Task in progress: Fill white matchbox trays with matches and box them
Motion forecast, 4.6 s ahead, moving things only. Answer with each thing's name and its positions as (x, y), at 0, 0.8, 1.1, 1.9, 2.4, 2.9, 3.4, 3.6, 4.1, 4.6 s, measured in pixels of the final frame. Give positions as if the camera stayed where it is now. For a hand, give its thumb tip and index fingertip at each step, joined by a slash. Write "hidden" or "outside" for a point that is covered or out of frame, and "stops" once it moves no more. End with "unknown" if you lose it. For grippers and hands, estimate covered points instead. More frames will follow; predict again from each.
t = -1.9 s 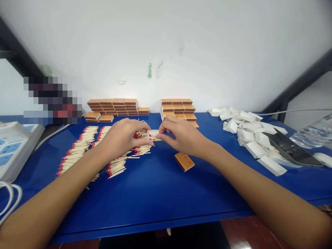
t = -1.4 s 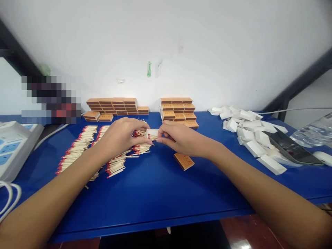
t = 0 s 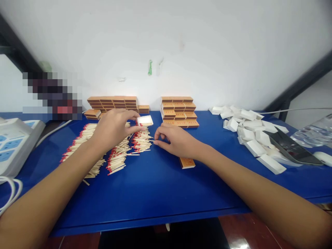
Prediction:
small bunch of red-tipped matches: hidden hidden hidden hidden (138, 157) (144, 155) (147, 155) stops
right hand: (157, 141)/(158, 141) (151, 155)/(151, 154) (150, 154)/(152, 156) (149, 151)/(151, 153) (145, 156)/(148, 159) (150, 152)/(153, 154) (155, 147)/(157, 148) (150, 154)/(153, 154) stops

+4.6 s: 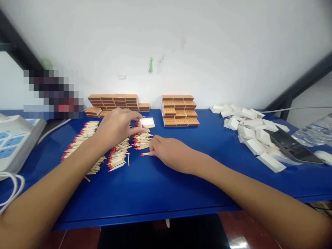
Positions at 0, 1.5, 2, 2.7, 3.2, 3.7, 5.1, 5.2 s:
white matchbox tray: (147, 123) (147, 120) (147, 121) (147, 124) (155, 129) (150, 125) (149, 123) (149, 123)
small bunch of red-tipped matches: (146, 154) (143, 148) (143, 150) (151, 135) (154, 127) hidden hidden hidden
left hand: (148, 128)/(141, 120) (145, 126)/(140, 118) (144, 127)/(140, 119) (147, 130)/(142, 121) (154, 138)/(149, 128) (150, 133)/(145, 123) (146, 130)/(142, 120) (146, 130)/(142, 120)
right hand: (151, 152)/(153, 153) (149, 147)/(149, 148) (149, 150)/(149, 148) (155, 133)/(157, 135) (160, 125)/(161, 126) (158, 128)/(161, 130) (147, 152)/(149, 151) (147, 151)/(149, 152)

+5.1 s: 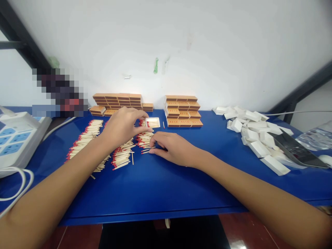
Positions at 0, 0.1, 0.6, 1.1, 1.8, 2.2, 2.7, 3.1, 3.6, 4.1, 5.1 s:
white matchbox tray: (153, 122) (153, 122) (153, 123) (152, 123) (153, 124) (153, 125) (161, 132) (155, 123) (152, 121) stops
small bunch of red-tipped matches: (146, 151) (146, 151) (147, 150) (149, 150) (150, 154) (152, 148) (160, 130) hidden hidden hidden hidden
single red-tipped match: (163, 124) (163, 124) (163, 124) (163, 124) (163, 124) (163, 124) (163, 124) (163, 124) (163, 124) (162, 130) (159, 142)
left hand: (150, 129)/(146, 119) (150, 130)/(146, 120) (150, 130)/(147, 120) (151, 130)/(147, 120) (152, 129)/(147, 121) (153, 131)/(147, 122) (162, 138)/(156, 128) (157, 129)/(150, 122) (152, 124)/(146, 120) stops
right hand: (151, 151)/(153, 151) (151, 151)/(153, 151) (153, 148)/(154, 149) (153, 147)/(156, 149) (152, 152)/(157, 154) (156, 147)/(159, 148) (163, 129)/(164, 130) (163, 124)/(166, 127) (160, 140)/(163, 141) (167, 126)/(164, 126) (162, 142)/(166, 143)

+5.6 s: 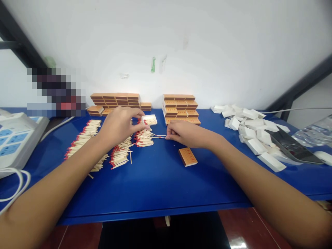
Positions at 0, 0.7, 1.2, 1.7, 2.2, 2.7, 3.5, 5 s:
white matchbox tray: (149, 120) (149, 120) (149, 121) (149, 120) (149, 120) (149, 120) (149, 121) (155, 125)
single red-tipped match: (160, 138) (158, 136) (156, 138) (159, 141) (160, 143) (158, 140) (159, 136) (156, 124)
left hand: (150, 124)/(144, 119) (150, 124)/(143, 119) (150, 124)/(144, 119) (151, 124)/(144, 120) (149, 125)/(144, 119) (150, 124)/(143, 118) (151, 126)/(144, 119) (155, 133)/(150, 123)
right hand: (166, 137)/(171, 139) (162, 133)/(164, 135) (160, 139)/(161, 139) (164, 138)/(160, 142) (167, 139)/(174, 140) (158, 142)/(163, 143) (163, 134)/(165, 136) (162, 123)/(163, 125)

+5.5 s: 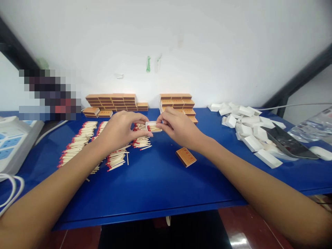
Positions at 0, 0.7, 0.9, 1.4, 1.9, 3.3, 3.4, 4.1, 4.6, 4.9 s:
white matchbox tray: (154, 127) (148, 121) (148, 122) (148, 122) (148, 122) (155, 129) (156, 130) (148, 120) stops
small bunch of red-tipped matches: hidden (143, 148) (143, 147) (142, 146) (143, 150) (154, 126) (155, 128) hidden hidden hidden
left hand: (155, 134)/(149, 125) (147, 125)/(142, 119) (147, 127)/(142, 120) (147, 127)/(142, 120) (147, 128)/(141, 121) (155, 138)/(150, 126) (157, 137)/(151, 127) (148, 125)/(142, 119) stops
right hand: (159, 124)/(158, 126) (151, 148)/(150, 150) (150, 148)/(150, 149) (149, 147)/(145, 150) (149, 148)/(150, 149) (159, 125)/(161, 126) (158, 127)/(161, 127) (148, 149)/(146, 152) (149, 148)/(149, 147) (147, 148)/(148, 149)

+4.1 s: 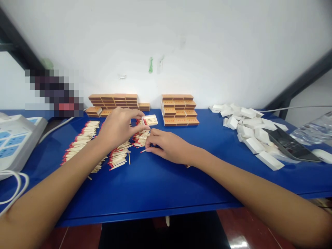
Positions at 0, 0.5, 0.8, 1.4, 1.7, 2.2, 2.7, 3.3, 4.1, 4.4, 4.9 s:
white matchbox tray: (150, 120) (150, 121) (150, 121) (150, 122) (150, 122) (150, 122) (156, 128) (156, 128) (148, 117) (147, 117) (146, 115)
small bunch of red-tipped matches: (144, 151) (145, 150) (143, 150) (146, 153) (147, 151) (148, 152) (156, 126) (157, 127) hidden hidden hidden
left hand: (150, 125)/(144, 119) (149, 124)/(145, 119) (150, 126)/(144, 119) (151, 126)/(145, 119) (150, 126)/(145, 120) (151, 127)/(144, 120) (155, 137)/(151, 126) (157, 135)/(151, 126) (150, 121)/(143, 117) (150, 120)/(142, 117) (148, 118)/(141, 115)
right hand: (149, 149)/(147, 151) (150, 147)/(151, 147) (149, 148)/(149, 149) (153, 149)/(152, 152) (153, 149)/(156, 151) (156, 148)/(157, 152) (163, 125)/(164, 126) (162, 126)/(167, 127) (155, 134)/(156, 132) (154, 134)/(156, 136) (147, 149)/(148, 152)

